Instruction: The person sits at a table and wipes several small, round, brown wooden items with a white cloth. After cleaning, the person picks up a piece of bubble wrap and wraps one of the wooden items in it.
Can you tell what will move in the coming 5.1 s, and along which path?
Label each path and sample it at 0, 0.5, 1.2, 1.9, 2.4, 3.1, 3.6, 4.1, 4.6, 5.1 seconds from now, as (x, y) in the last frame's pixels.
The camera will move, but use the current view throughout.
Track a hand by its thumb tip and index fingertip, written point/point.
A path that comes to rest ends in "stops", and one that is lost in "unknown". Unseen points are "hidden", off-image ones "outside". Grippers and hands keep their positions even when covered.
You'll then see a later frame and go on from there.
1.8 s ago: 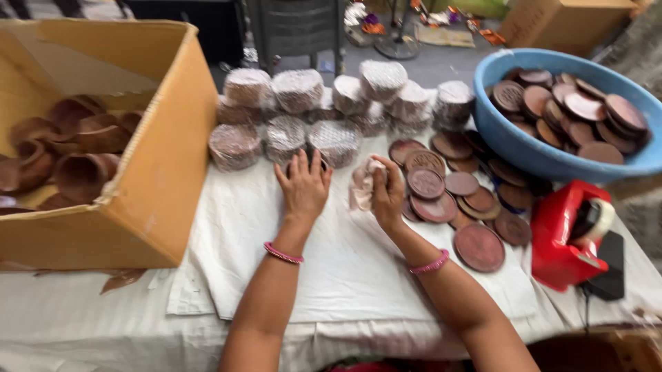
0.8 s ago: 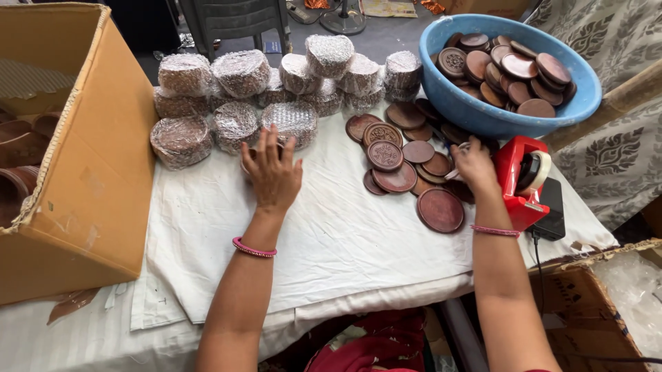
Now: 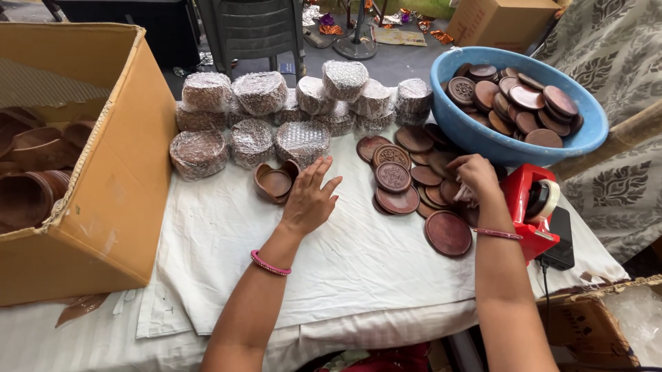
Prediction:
white cloth: (464, 192) (462, 225) (440, 211) (466, 191) (461, 187) (464, 186) (462, 177) (463, 189) (459, 183) (461, 182)
small plain reddish wooden coaster: hidden (442, 229) (426, 207) (409, 204) stops
greyish-brown wooden coaster: (444, 163) (418, 161) stops
left hand: (337, 198)/(339, 177) (339, 199)/(342, 179) (347, 201)/(349, 180) (364, 207)/(363, 196) (364, 210)/(362, 199) stops
right hand: (464, 169)/(454, 161) (446, 209)/(452, 199) (425, 226)/(422, 196) (476, 165)/(481, 165) (462, 163)/(481, 169) (466, 164)/(482, 166) (472, 155)/(494, 157) (470, 162)/(487, 163) (467, 157)/(496, 166) (465, 161)/(500, 169)

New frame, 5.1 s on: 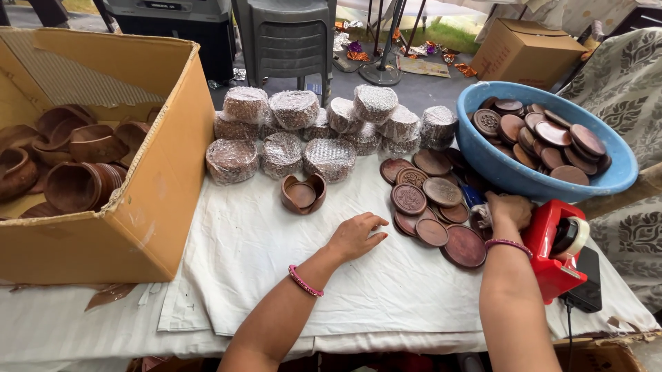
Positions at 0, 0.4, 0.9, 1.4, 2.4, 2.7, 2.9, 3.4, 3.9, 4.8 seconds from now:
white cloth: (481, 214) (480, 220) (359, 200) (344, 205) (344, 208) (340, 213) (356, 218) (358, 214) (345, 210) (356, 214)
left hand: (387, 235)/(385, 225) (382, 228)/(382, 219) (337, 190)/(348, 185) (336, 186)/(351, 179) (329, 185)/(344, 175) (331, 188)/(347, 181) (329, 188)/(348, 180) (335, 191)/(353, 184) (334, 189)/(350, 181) (338, 193)/(354, 183)
right hand: (486, 193)/(522, 203) (476, 194)/(509, 199) (346, 191)/(358, 174) (343, 195)/(350, 171) (345, 203)/(341, 190) (342, 218)/(340, 203) (356, 206)/(354, 191) (357, 211)/(355, 193) (349, 218)/(343, 198) (355, 207)/(355, 191)

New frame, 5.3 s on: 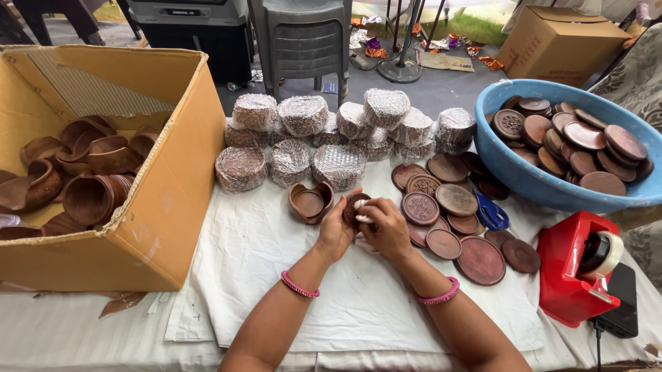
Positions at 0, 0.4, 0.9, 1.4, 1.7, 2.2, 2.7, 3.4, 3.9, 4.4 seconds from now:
white cloth: (363, 214) (366, 219) (364, 220) (368, 225) (367, 203) (359, 213) (358, 211) (349, 229) (351, 236) (366, 218)
left hand: (341, 197)/(360, 189) (347, 197)/(362, 186) (343, 199)/(357, 185) (336, 196)/(349, 182) (350, 200)/(366, 190) (344, 200)/(355, 198) (341, 198)/(357, 193) (338, 201)/(347, 186) (334, 197)/(349, 187) (360, 224)/(360, 199)
right hand: (362, 226)/(359, 210) (365, 218)/(363, 200) (363, 214)/(365, 195) (369, 220)/(365, 205) (361, 223)/(358, 204) (360, 227)/(358, 209) (361, 226)/(356, 205) (353, 237)/(350, 221) (352, 240)/(347, 228) (372, 223)/(360, 198)

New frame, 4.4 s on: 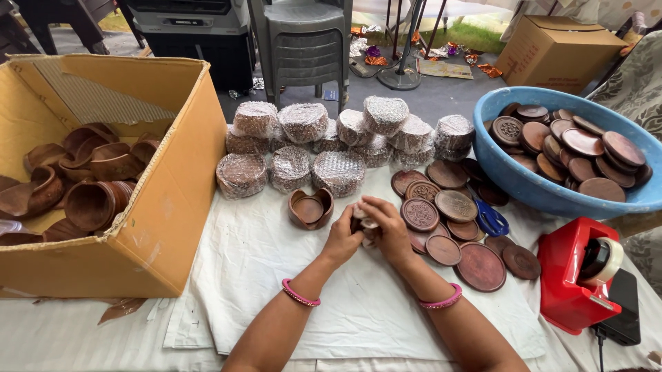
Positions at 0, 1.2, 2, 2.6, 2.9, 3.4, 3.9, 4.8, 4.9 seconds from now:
white cloth: (366, 223) (366, 226) (373, 229) (363, 232) (372, 227) (372, 227) (371, 220) (371, 207) (366, 216)
small carved dark wooden coaster: (356, 222) (357, 219) (362, 212) (356, 224) (359, 214) (360, 213) (351, 212) (352, 210) (349, 206)
left hand: (360, 229)/(360, 205) (357, 220)/(356, 214) (364, 219)/(360, 209) (360, 219)/(356, 215) (363, 219)/(359, 210) (365, 220)/(358, 209) (358, 211)/(345, 205) (343, 206)/(354, 196) (335, 200)/(349, 191)
right hand: (373, 227)/(361, 203) (373, 223)/(366, 199) (374, 220)/(371, 200) (370, 227)/(362, 207) (376, 218)/(374, 199) (377, 217)/(375, 199) (375, 222)/(374, 197) (365, 229)/(357, 210) (359, 240)/(351, 228)

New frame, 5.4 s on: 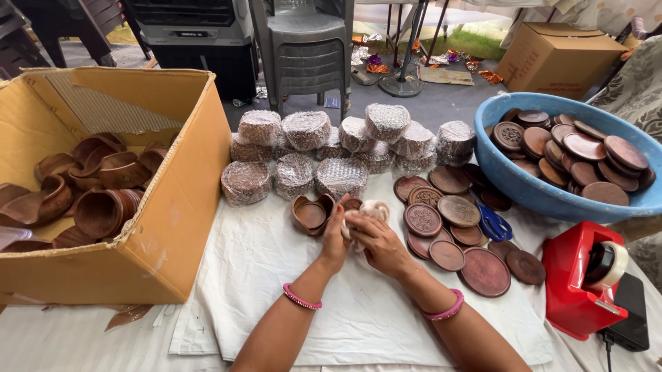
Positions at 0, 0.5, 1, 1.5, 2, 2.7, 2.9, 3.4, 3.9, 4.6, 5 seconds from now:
white cloth: (370, 215) (368, 217) (372, 226) (375, 229) (371, 223) (369, 220) (355, 218) (356, 215) (350, 213) (370, 219) (363, 214)
small carved dark wooden coaster: (351, 210) (353, 211) (353, 213) (353, 220) (360, 213) (355, 219) (349, 225) (353, 215) (357, 204) (358, 211) (356, 215)
left hand: (337, 207)/(349, 194) (341, 209)/(351, 197) (345, 208)/(351, 204) (339, 206)/(344, 194) (344, 206)/(366, 199) (339, 208)/(355, 198) (341, 212)/(350, 200) (347, 201)/(360, 194) stops
right hand: (364, 244)/(351, 228) (368, 240)/(355, 217) (376, 219)/(370, 206) (371, 226)/(375, 213) (360, 246)/(344, 230) (371, 206)/(372, 192) (357, 218)/(360, 210) (356, 213)/(359, 204) (351, 230)/(350, 219) (372, 206)/(372, 197) (364, 210)/(364, 202)

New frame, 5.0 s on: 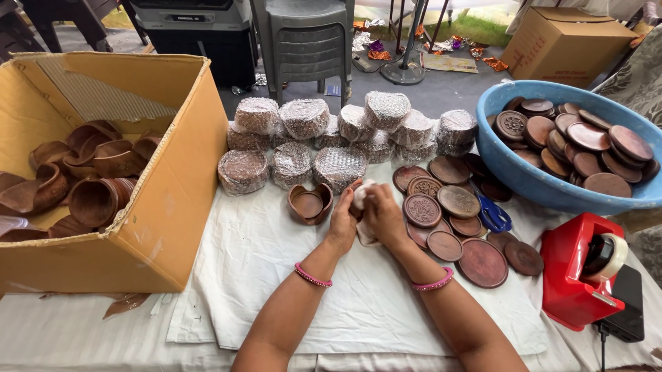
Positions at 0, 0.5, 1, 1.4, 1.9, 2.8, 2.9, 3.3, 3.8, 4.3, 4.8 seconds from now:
white cloth: (363, 205) (364, 214) (370, 217) (369, 214) (356, 213) (353, 216) (351, 215) (354, 200) (353, 199) (352, 197) (360, 200)
right hand: (364, 201)/(365, 193) (362, 207)/(366, 198) (372, 195)/(376, 188) (370, 196)/(375, 190) (358, 216)/(360, 204) (355, 224)/(358, 214) (352, 226)/(353, 214) (358, 215)/(355, 198) (361, 219)/(361, 211) (355, 212)/(355, 195) (361, 216)/(358, 200)

